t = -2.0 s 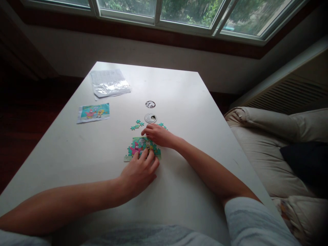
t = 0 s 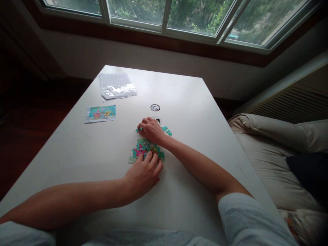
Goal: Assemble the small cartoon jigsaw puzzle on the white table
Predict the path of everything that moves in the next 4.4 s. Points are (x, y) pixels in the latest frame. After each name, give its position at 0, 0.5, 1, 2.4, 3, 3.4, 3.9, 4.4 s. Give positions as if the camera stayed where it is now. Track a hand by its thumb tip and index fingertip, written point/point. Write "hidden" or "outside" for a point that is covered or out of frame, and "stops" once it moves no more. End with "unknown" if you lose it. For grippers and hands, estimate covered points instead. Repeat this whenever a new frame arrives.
teal jigsaw piece: (138, 130) (146, 128) (156, 133) (153, 144) (154, 144) (153, 146) hidden hidden
left hand: (158, 177)/(161, 162) (158, 178)/(161, 162) (158, 178)/(160, 161) (158, 178)/(160, 161) (157, 178)/(160, 162) (148, 171)/(153, 159) (149, 171)/(155, 155) (148, 167)/(152, 153)
right hand: (140, 131)/(138, 129) (148, 132)/(144, 126) (158, 132)/(159, 131) (153, 145)/(154, 146) (155, 145)/(153, 147) (157, 148)/(153, 148) (153, 134)/(151, 131) (153, 134)/(153, 132)

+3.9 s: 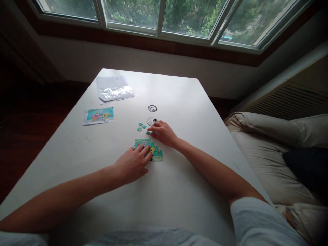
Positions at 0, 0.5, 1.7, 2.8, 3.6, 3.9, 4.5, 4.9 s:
partly assembled cartoon jigsaw puzzle: (145, 150) (143, 148) (147, 150) (154, 152) (153, 152) (154, 150) (149, 152) (147, 149)
teal jigsaw piece: (148, 133) (149, 133) (150, 131) (141, 143) (141, 143) (157, 129) (165, 130) hidden
left hand: (147, 170)/(152, 154) (146, 166)/(150, 152) (151, 186)/(155, 166) (147, 181)/(153, 163) (147, 180)/(152, 162) (147, 180)/(153, 162) (145, 170)/(151, 164) (137, 148)/(143, 147)
right hand: (151, 134)/(148, 132) (150, 134)/(150, 132) (149, 132)/(149, 131) (141, 144)/(139, 145) (140, 143)/(140, 144) (152, 129)/(151, 131) (165, 127)/(161, 127) (158, 128)/(153, 128)

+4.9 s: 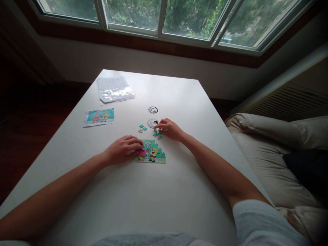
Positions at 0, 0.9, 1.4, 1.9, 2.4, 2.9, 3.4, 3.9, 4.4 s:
left hand: (138, 151)/(143, 149) (140, 152)/(145, 147) (141, 152)/(146, 146) (141, 154)/(147, 147) (141, 155)/(148, 148) (142, 158)/(149, 150) stops
right hand: (159, 130)/(154, 129) (160, 130)/(160, 131) (162, 140)/(159, 139) (161, 142)/(159, 142) (161, 141)/(160, 142) (157, 141)/(157, 142) stops

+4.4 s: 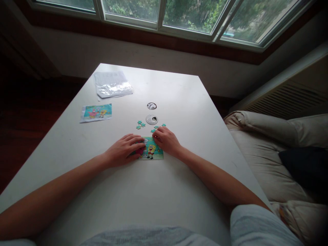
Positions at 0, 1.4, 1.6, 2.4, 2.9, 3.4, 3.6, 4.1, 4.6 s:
partly assembled cartoon jigsaw puzzle: (146, 149) (146, 149) (146, 149) (143, 148) (139, 146) stops
teal jigsaw piece: (143, 125) (143, 125) (143, 125) (143, 125) (143, 124) (144, 127) (145, 129) (146, 135) (146, 136)
left hand: (140, 154)/(147, 146) (135, 143)/(139, 139) (129, 137)/(133, 135) (138, 150)/(142, 147) (136, 147)/(141, 144) (138, 154)/(146, 146) stops
right hand: (155, 137)/(154, 139) (158, 136)/(157, 135) (158, 136)/(158, 135) (161, 128)/(159, 130) (144, 127)/(141, 124) (146, 128)/(145, 126) (147, 129)/(145, 129) (147, 135)/(147, 135) (146, 135)/(147, 135)

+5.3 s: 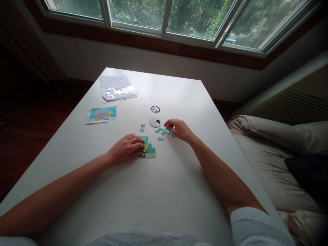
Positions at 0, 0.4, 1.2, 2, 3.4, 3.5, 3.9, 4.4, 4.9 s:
teal jigsaw piece: (160, 139) (160, 138) (158, 137) (155, 135) (162, 134) (162, 134) (161, 139) stops
left hand: (141, 151)/(145, 149) (141, 151)/(145, 149) (140, 151)/(146, 146) (126, 137)/(127, 141) (139, 151)/(142, 153) stops
right hand: (168, 127)/(165, 128) (161, 140)/(159, 139) (161, 140)/(158, 139) (158, 135)/(153, 135) (166, 134)/(163, 134) (165, 135)/(163, 135) (164, 138)/(163, 139) (168, 133)/(166, 134) (175, 128)/(171, 128)

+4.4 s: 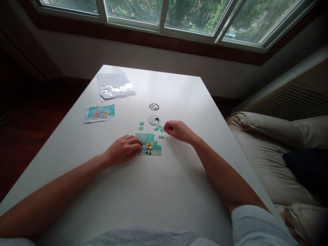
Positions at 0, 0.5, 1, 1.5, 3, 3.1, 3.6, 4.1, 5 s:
teal jigsaw piece: (141, 128) (141, 128) (141, 128) (141, 128) (137, 129) (130, 134) (130, 135) (133, 133) (137, 135)
left hand: (138, 149)/(142, 151) (138, 150)/(141, 151) (141, 153)/(145, 155) (136, 131)/(138, 131) (136, 129)/(139, 131) (133, 131)/(135, 133) (130, 140)/(132, 139) (133, 134)/(135, 133) (136, 136)/(138, 135)
right hand: (167, 130)/(166, 132) (174, 125)/(171, 126) (162, 127)/(160, 126) (157, 131)/(157, 132) (153, 146)/(152, 137) stops

